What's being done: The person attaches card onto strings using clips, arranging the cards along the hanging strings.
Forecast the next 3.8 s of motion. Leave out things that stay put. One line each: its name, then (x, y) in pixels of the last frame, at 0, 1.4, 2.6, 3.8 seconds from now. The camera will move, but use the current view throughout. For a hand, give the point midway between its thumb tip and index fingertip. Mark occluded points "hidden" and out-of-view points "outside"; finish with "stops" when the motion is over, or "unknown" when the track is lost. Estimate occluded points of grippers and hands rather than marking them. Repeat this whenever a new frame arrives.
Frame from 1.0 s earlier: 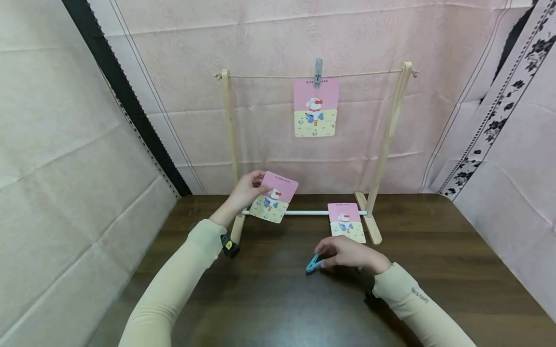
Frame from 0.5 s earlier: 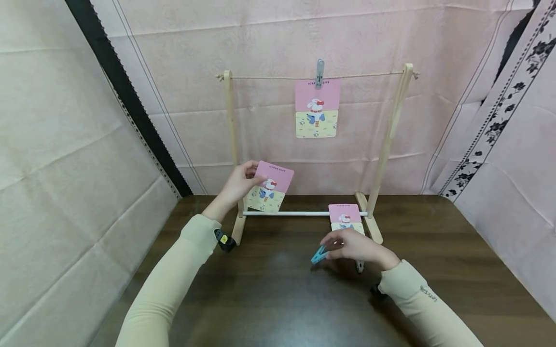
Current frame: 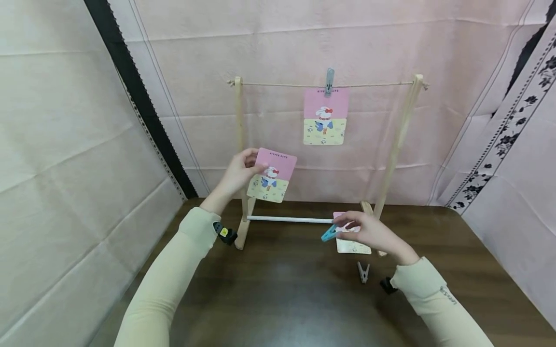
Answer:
pink and yellow cartoon card: (271, 175) (267, 133) (272, 122) (274, 121)
blue clothespin: (330, 233) (341, 196) (342, 123) (313, 65)
left hand: (265, 159) (254, 116) (260, 105) (262, 103)
right hand: (333, 230) (343, 194) (347, 119) (316, 53)

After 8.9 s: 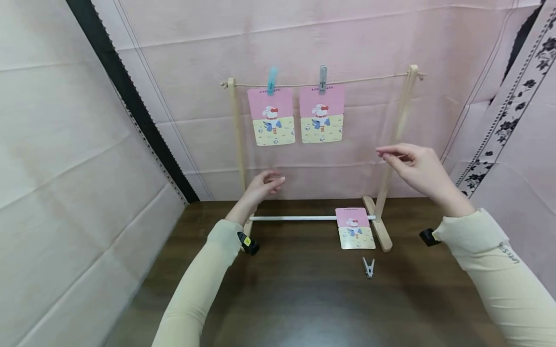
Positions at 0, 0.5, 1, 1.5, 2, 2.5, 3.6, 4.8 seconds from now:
pink and yellow cartoon card: (354, 228) (354, 228) (354, 228) (354, 228) (354, 228) (353, 227) (349, 221) (360, 199)
gray clothespin: (368, 268) (368, 268) (368, 268) (368, 268) (368, 268) (368, 268) (370, 273) (388, 255)
left hand: (280, 175) (299, 191) (320, 206) (328, 209) (332, 209) (334, 212) (337, 210) (349, 185)
right hand: (378, 153) (372, 199) (371, 241) (366, 254) (363, 259) (363, 264) (369, 270) (386, 250)

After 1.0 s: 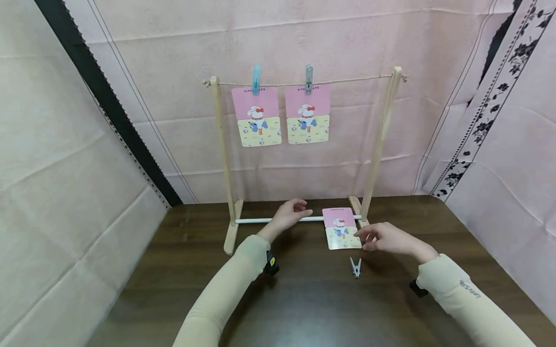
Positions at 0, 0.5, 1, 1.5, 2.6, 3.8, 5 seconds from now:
pink and yellow cartoon card: (341, 228) (341, 228) (341, 228) (340, 227) (336, 222) (347, 199) (353, 134)
gray clothespin: (356, 268) (356, 268) (356, 268) (356, 268) (357, 273) (374, 255) (400, 207)
left hand: (307, 207) (315, 210) (319, 210) (321, 213) (324, 211) (336, 186) (338, 122)
right hand: (358, 241) (353, 254) (350, 259) (350, 264) (356, 270) (372, 250) (398, 205)

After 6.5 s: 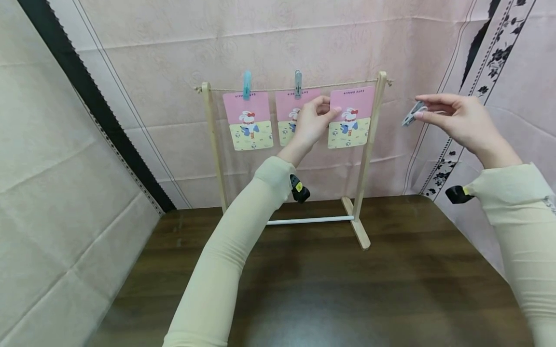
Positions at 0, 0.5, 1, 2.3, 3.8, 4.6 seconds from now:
gray clothespin: (414, 114) (402, 79) (376, 67) (357, 77) stops
right hand: (412, 107) (403, 72) (376, 56) (355, 64) stops

